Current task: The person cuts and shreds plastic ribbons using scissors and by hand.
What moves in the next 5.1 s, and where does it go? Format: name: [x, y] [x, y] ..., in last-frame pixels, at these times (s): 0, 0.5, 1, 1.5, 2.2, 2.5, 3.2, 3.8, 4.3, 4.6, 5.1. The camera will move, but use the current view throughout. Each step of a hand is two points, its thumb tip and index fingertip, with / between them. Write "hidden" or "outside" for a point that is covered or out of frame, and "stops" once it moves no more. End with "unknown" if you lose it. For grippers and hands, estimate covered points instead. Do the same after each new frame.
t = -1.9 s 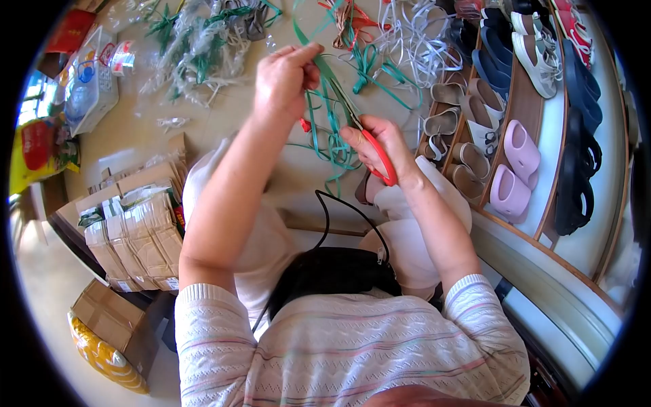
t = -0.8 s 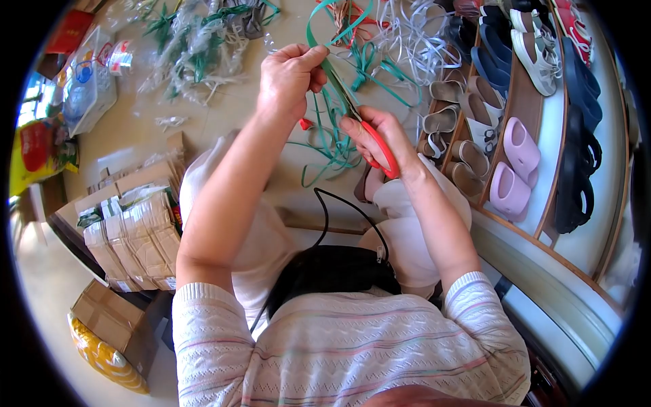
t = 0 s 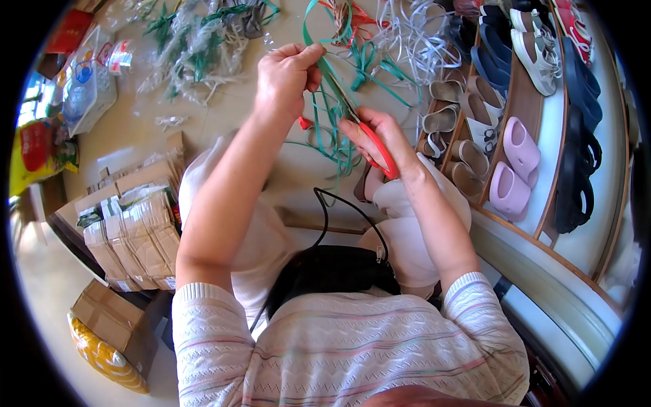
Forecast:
left hand: [320, 45]/[322, 53] [325, 53]/[329, 60] [316, 42]/[320, 50] [307, 38]/[312, 46] [305, 38]/[305, 44] [300, 34]/[301, 41] [325, 46]/[325, 55] [316, 44]/[317, 52] [328, 52]/[327, 61] [319, 44]/[316, 55] [320, 47]/[314, 54]

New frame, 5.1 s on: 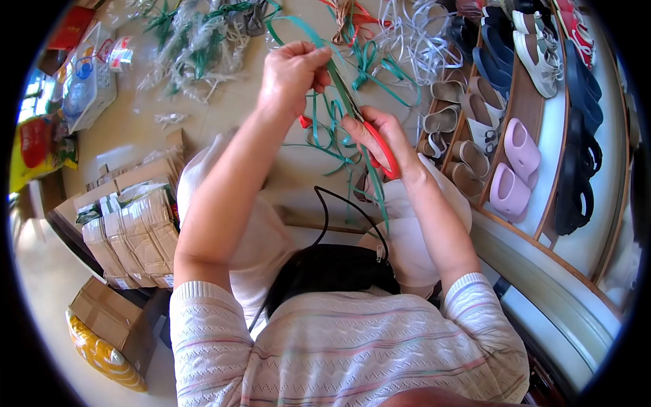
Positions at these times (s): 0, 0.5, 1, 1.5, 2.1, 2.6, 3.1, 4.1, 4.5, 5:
left hand: [325, 46]/[319, 53] [324, 45]/[317, 51] [326, 43]/[319, 51] [325, 45]/[320, 51] [330, 48]/[325, 53] [332, 44]/[322, 51] [339, 48]/[327, 57] [333, 46]/[328, 56] [334, 44]/[329, 55] [326, 40]/[323, 48]

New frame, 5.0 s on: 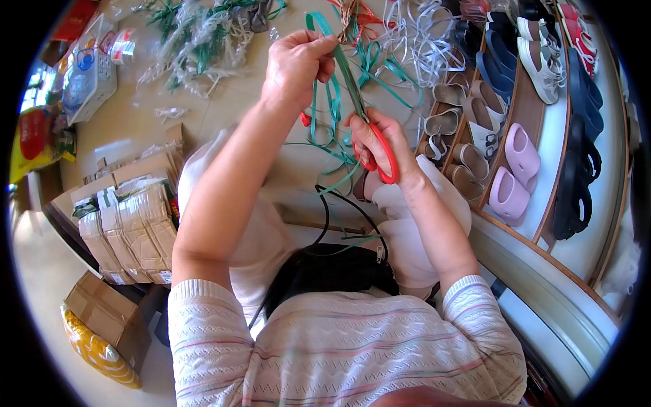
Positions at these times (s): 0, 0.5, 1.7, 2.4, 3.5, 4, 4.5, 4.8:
red-handled scissors: [369, 123] [372, 121] [373, 120] [366, 124] [374, 138] [374, 133] stops
long green plastic ribbon: [341, 61] [345, 64] [346, 65] [339, 60] [322, 51] [329, 51] [348, 66] [350, 65]
left hand: [335, 37]/[331, 45] [341, 42]/[335, 51] [344, 41]/[340, 52] [332, 33]/[336, 39] [305, 13]/[314, 19] [311, 17]/[318, 20] [344, 50]/[345, 39] [344, 47]/[347, 35]
right hand: [353, 119]/[350, 129] [355, 116]/[359, 132] [356, 118]/[355, 123] [346, 127]/[367, 119] [369, 145]/[361, 150] [358, 137]/[354, 142] [354, 133]/[359, 128] [360, 133]/[356, 136]

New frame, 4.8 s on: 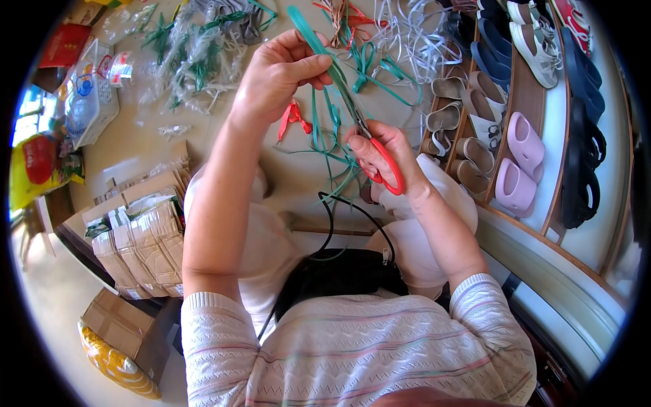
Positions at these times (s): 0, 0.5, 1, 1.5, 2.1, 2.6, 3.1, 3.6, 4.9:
left hand: [326, 57]/[328, 44] [337, 60]/[336, 48] [337, 62]/[337, 50] [335, 61]/[339, 52] [334, 56]/[345, 56] [331, 56]/[337, 60] [324, 52]/[325, 58] [326, 55]/[330, 59] [328, 54]/[334, 54]
right hand: [352, 141]/[350, 144] [355, 131]/[349, 135] [353, 129]/[349, 135] [353, 129]/[351, 132] [350, 125]/[353, 129] [346, 126]/[350, 131] [344, 128]/[346, 132] [349, 128]/[342, 123] [357, 133]/[349, 115]

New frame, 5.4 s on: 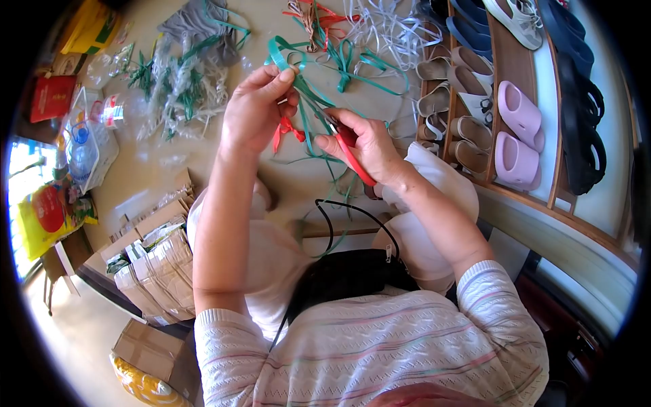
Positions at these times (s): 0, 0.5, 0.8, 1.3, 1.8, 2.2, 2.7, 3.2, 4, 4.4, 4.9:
long green plastic ribbon: [302, 86] [292, 82] [296, 84] [286, 81] [287, 82] [290, 84] [284, 83] [286, 86] [285, 86] [279, 84] [287, 86]
left hand: [286, 73]/[290, 73] [274, 65]/[277, 69] [279, 68]/[284, 74] [270, 63]/[270, 71] [273, 63]/[272, 69] [276, 66]/[274, 72] [266, 62]/[268, 67] [271, 65]/[269, 73] [273, 64]/[269, 74] [266, 61]/[262, 70] [277, 66]/[271, 76]
right hand: [319, 140]/[322, 119] [318, 143]/[317, 130] [316, 138]/[316, 132] [316, 143]/[318, 142] [316, 142]/[320, 142] [314, 141]/[320, 144] [315, 144]/[327, 152] [314, 142]/[319, 143] [311, 142]/[320, 147] [309, 141]/[319, 144] [310, 138]/[319, 140]

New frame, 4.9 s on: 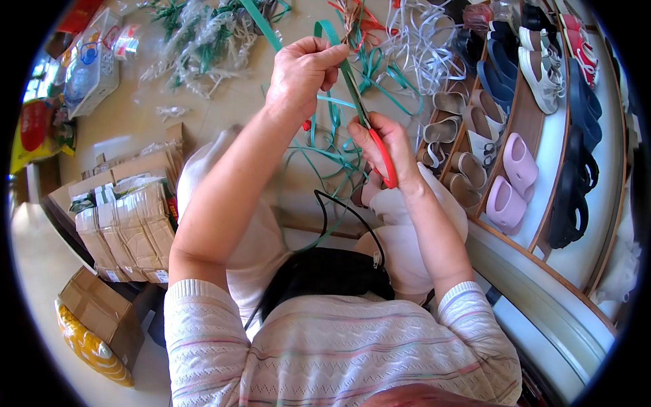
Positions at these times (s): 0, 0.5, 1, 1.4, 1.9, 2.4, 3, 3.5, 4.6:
left hand: [345, 47]/[334, 53] [341, 42]/[329, 50] [333, 38]/[329, 46] [339, 44]/[332, 47] [342, 47]/[338, 51] [333, 38]/[331, 43] [338, 39]/[329, 44] [347, 45]/[339, 50] [343, 41]/[337, 49]
right hand: [350, 126]/[353, 130] [349, 130]/[351, 138] [347, 130]/[352, 136] [348, 127]/[351, 131] [351, 132]/[357, 136] [348, 133]/[353, 138] [353, 129]/[363, 143] [355, 129]/[354, 132] [351, 132]/[353, 136]

